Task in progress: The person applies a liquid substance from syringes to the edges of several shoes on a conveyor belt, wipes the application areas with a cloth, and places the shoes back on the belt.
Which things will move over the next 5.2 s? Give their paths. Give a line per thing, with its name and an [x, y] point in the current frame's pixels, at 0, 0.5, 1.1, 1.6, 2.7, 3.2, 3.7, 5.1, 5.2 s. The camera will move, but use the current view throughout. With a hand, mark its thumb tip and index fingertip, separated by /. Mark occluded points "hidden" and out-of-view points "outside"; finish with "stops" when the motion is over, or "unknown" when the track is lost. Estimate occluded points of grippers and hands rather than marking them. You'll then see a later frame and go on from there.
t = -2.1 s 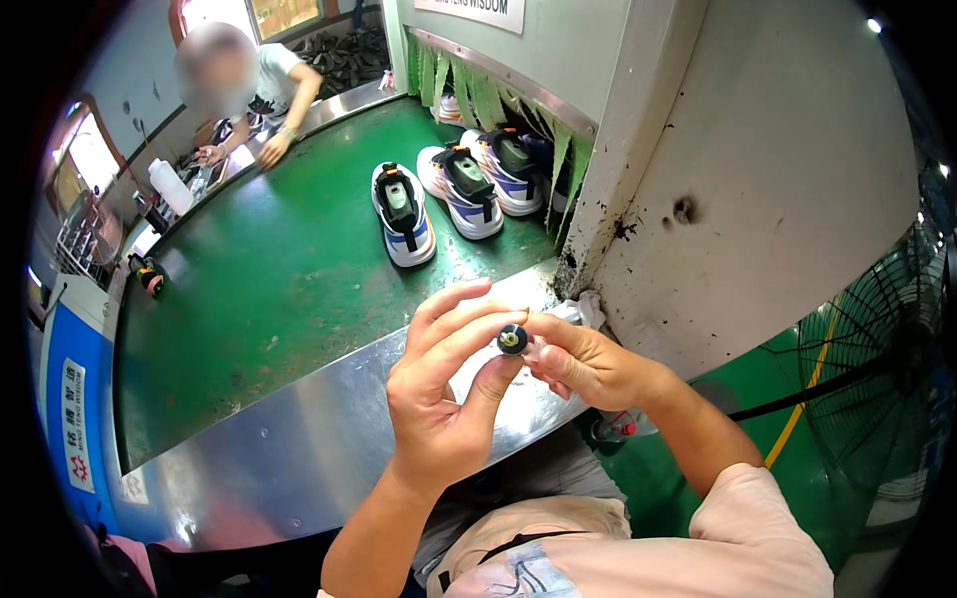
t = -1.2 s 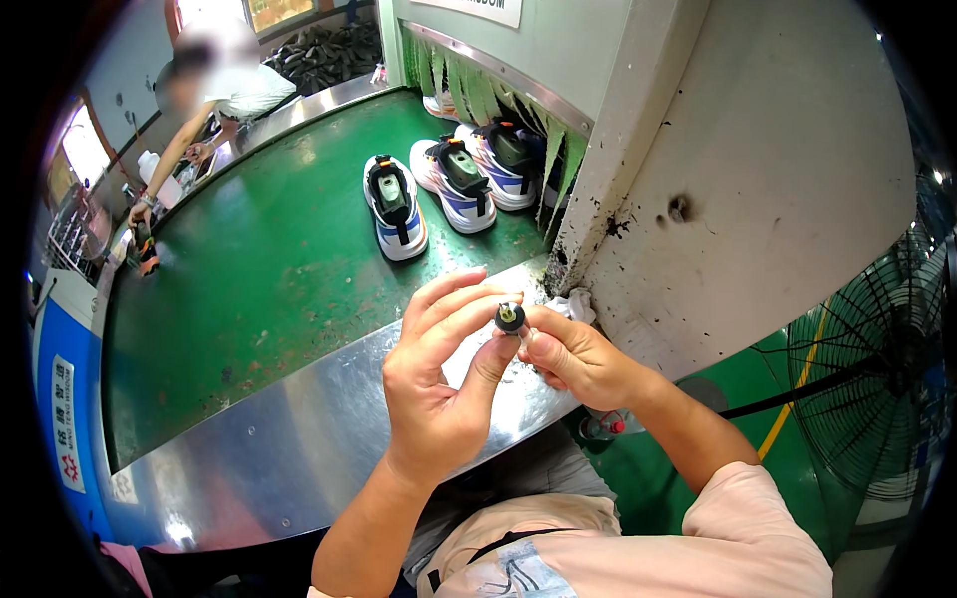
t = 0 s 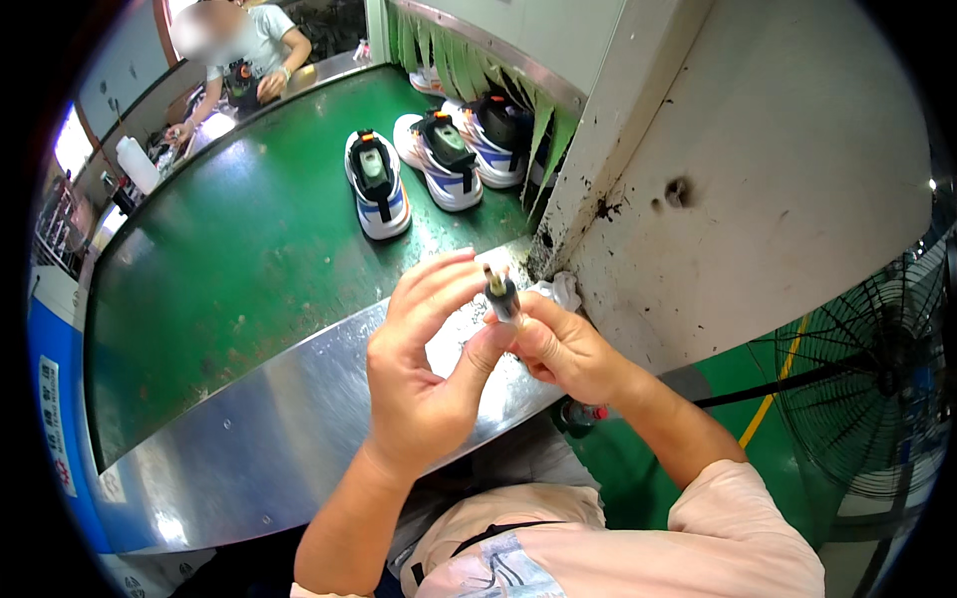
syringe with black liquid: [505, 303] [576, 306] [556, 322] [550, 314] [561, 325] stops
clear syringe with tape-wrapped plunger: hidden [523, 329] [510, 343] [461, 362] [460, 345] [524, 360] [500, 370] [520, 388] [516, 386]
black, green and orange sneaker: hidden hidden hidden hidden [118, 387] [118, 387] [118, 387] [118, 387] [317, 447]
left hand: [505, 325]/[493, 282] [474, 360]/[461, 309] [495, 389]/[496, 374] [486, 399]/[482, 392] [480, 394]/[470, 381] [483, 429]/[465, 404] [98, 438]/[109, 454] [287, 507]/[239, 393] [311, 478]/[314, 402]
right hand: [522, 320]/[487, 311] [588, 327]/[589, 323] [574, 336]/[576, 338] [566, 332]/[570, 337] [572, 363]/[583, 323] [526, 369]/[537, 360] [505, 399]/[500, 388] [525, 428]/[515, 375] [522, 432]/[507, 376]

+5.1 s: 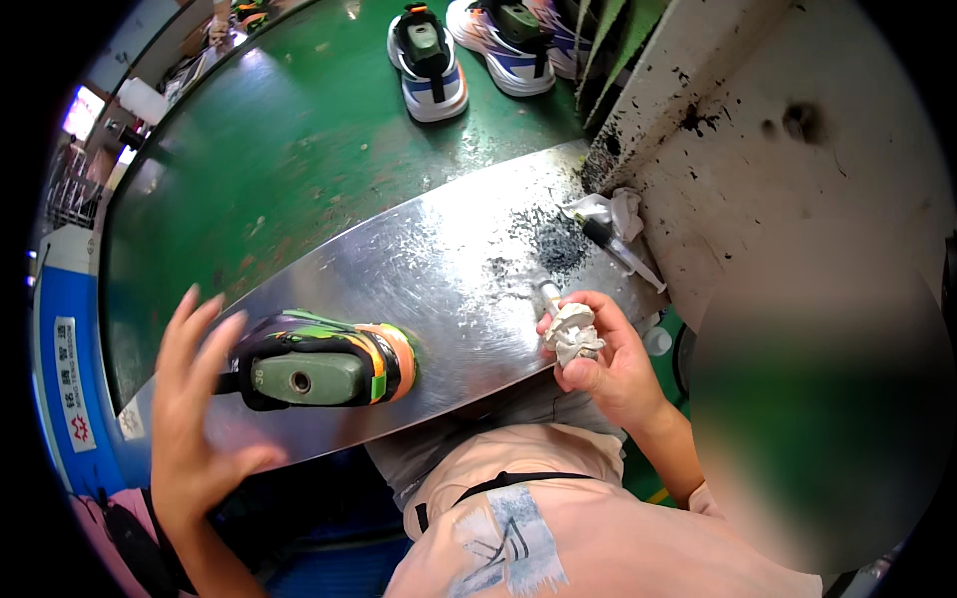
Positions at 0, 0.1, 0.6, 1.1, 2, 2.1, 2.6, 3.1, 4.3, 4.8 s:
clear syringe with tape-wrapped plunger: [565, 318] [561, 316] [551, 332] [294, 368] [339, 387] [362, 389] [445, 409] [394, 433] [271, 420] [260, 431]
black, green and orange sneaker: [321, 360] [333, 353] [323, 409] [310, 410] [316, 411] [318, 413] [344, 429] [345, 428] [327, 408] [316, 405]
left hand: [287, 441]/[233, 318] [316, 406]/[322, 320] [361, 477]/[365, 457] [372, 478]/[373, 456] [377, 485]/[377, 468] [376, 488]/[378, 473] [387, 503]/[391, 490] [392, 505]/[397, 492] [378, 494]/[381, 479] [371, 488]/[370, 474]
right hand: [565, 370]/[562, 301] [561, 374]/[552, 301] [541, 403]/[551, 327] [321, 263]/[283, 357] [341, 364]/[350, 378] [402, 354]/[366, 384] [551, 363]/[450, 407] [340, 455]/[423, 420] [209, 384]/[292, 386] [187, 399]/[272, 393]

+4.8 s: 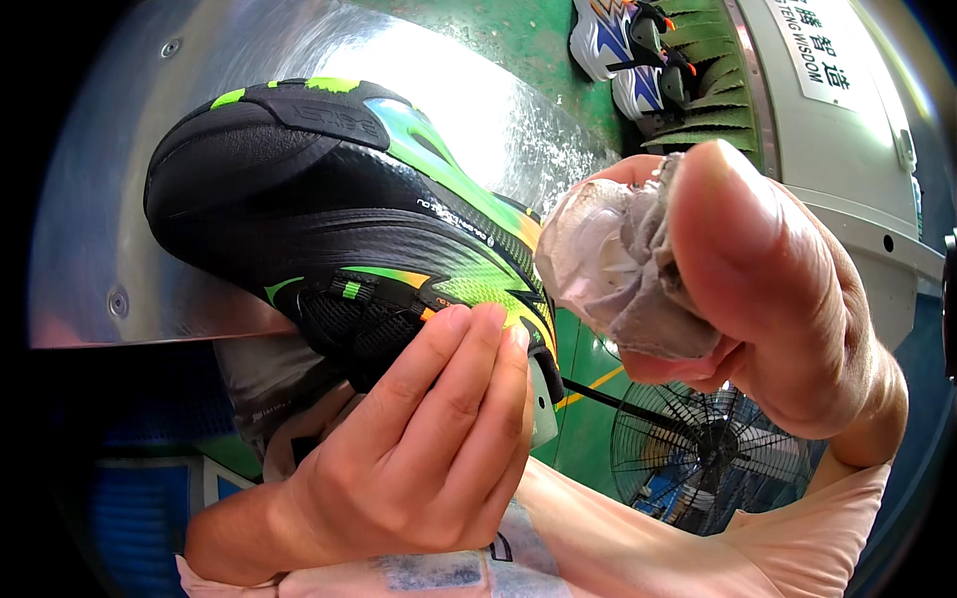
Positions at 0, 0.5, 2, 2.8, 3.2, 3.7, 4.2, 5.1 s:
clear syringe with tape-wrapped plunger: [606, 266] [631, 283] [677, 309] [650, 298] [630, 299] [631, 263] [639, 260] [554, 238]
black, green and orange sneaker: [359, 239] [361, 229] [375, 250] [419, 266] [484, 250] [599, 201] [577, 198] [433, 178]
left hand: [487, 405]/[499, 382] [485, 399]/[513, 382] [473, 393]/[501, 371] [496, 390]/[517, 353] [532, 340]/[540, 288] [573, 195]/[612, 82] [572, 132]/[561, 35] [300, 187]/[388, 33]
right hand: [769, 142]/[599, 206] [811, 276]/[601, 244] [807, 384]/[623, 322] [739, 338]/[604, 317] [701, 352]/[591, 319] [693, 305]/[593, 267] [697, 313]/[605, 256] [600, 267]/[615, 252]

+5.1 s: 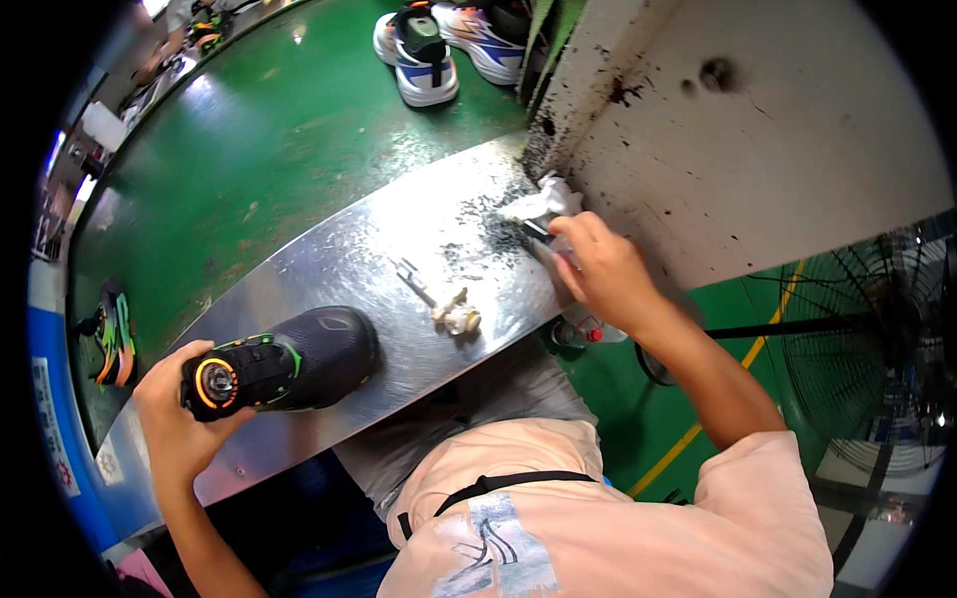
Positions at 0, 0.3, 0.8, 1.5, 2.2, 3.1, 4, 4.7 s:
syringe with black liquid: [556, 244] [578, 268] [578, 297] [554, 280] [387, 261] [251, 405] [334, 419] [436, 377]
black, green and orange sneaker: [281, 366] [266, 368] [266, 368] [271, 362] [325, 449] [312, 456] [343, 467] [326, 458]
left hand: [238, 412]/[204, 353] [226, 417]/[156, 295] [543, 199]/[533, 186] [230, 418]/[196, 360] [294, 495]/[286, 476] [301, 507]/[301, 481] [306, 539]/[295, 522] [277, 515]/[259, 492]
right hand: [558, 259]/[557, 233] [576, 284]/[578, 260] [580, 307]/[581, 287] [588, 323]/[541, 258] [422, 173]/[380, 242] [170, 299]/[232, 398] [240, 358]/[353, 410] [514, 293]/[454, 373]

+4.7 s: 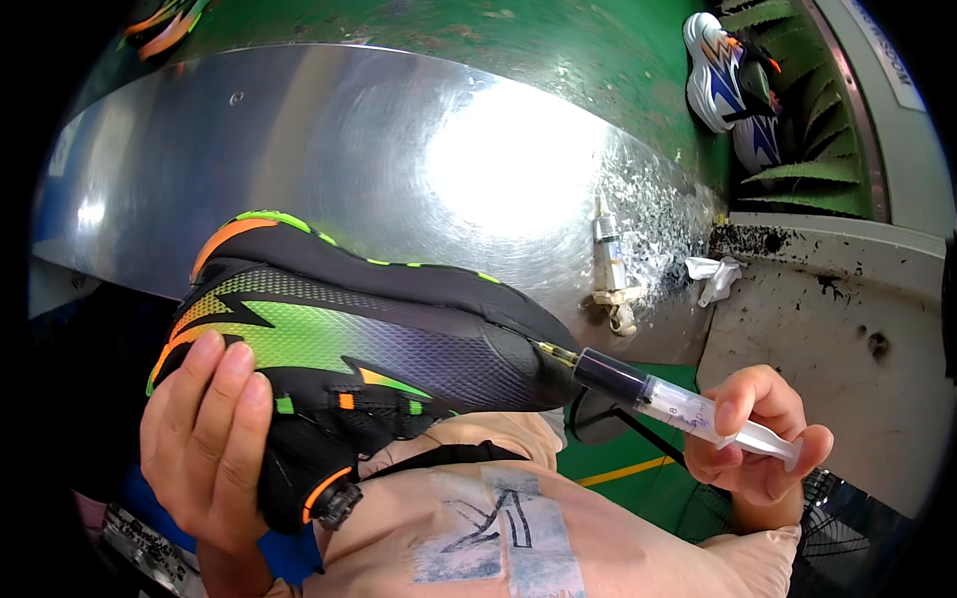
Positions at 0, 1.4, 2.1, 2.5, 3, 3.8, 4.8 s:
syringe with black liquid: [668, 402] [661, 317] [659, 321] [649, 343] [611, 384] [740, 329] [695, 335]
black, green and orange sneaker: [359, 351] [432, 289] [486, 285] [482, 293] [496, 299] [454, 269] [728, 49]
left hand: [269, 426]/[251, 373] [381, 399]/[254, 254] [477, 382]/[378, 354] [439, 388]/[360, 353] [453, 371]/[377, 352] [328, 272]/[309, 245] unknown
right hand: [854, 447]/[690, 412] [759, 368]/[639, 328] [741, 400]/[633, 332] [711, 447]/[626, 353] [622, 527]/[595, 406] [776, 424]/[722, 326] [745, 383]/[692, 343]

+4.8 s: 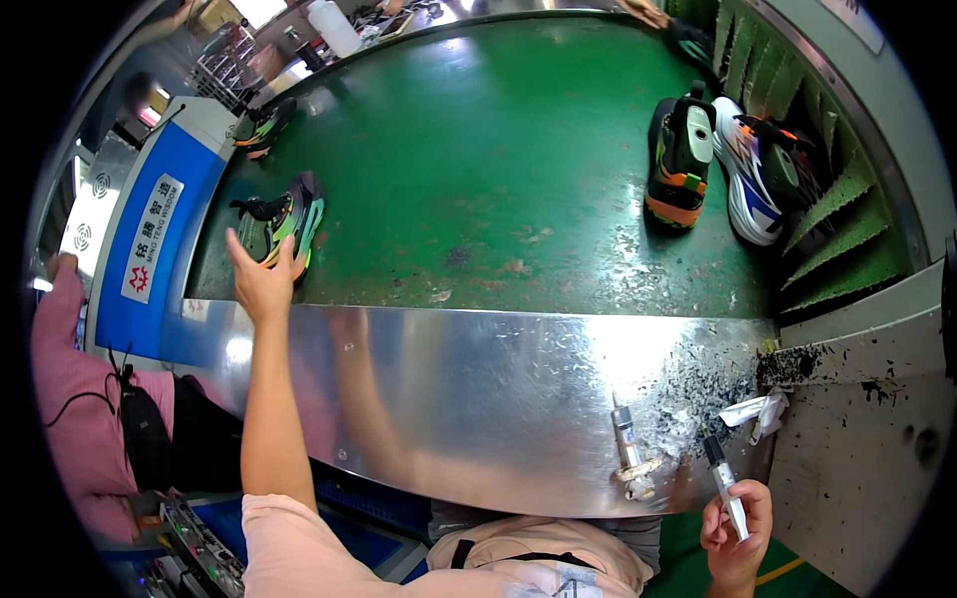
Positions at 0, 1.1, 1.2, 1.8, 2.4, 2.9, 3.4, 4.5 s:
syringe with black liquid: [725, 481] [701, 494] [723, 507] [726, 476] [720, 486] stops
black, green and orange sneaker: [280, 227] [280, 227] [280, 227] [280, 227] [280, 227] [280, 227] [280, 227] [465, 485]
left hand: [289, 236]/[232, 222] [305, 468]/[241, 331] [367, 507]/[333, 373] [339, 430]/[313, 319] [433, 504]/[450, 467] [435, 549]/[416, 490] [418, 513]/[437, 480] [392, 531]/[392, 528]
right hand: [765, 524]/[734, 484] [694, 558]/[700, 498] [722, 562]/[724, 500] [728, 517]/[727, 468] [729, 536]/[722, 478] [742, 534]/[728, 475] [737, 538]/[724, 474] [770, 551]/[742, 479]

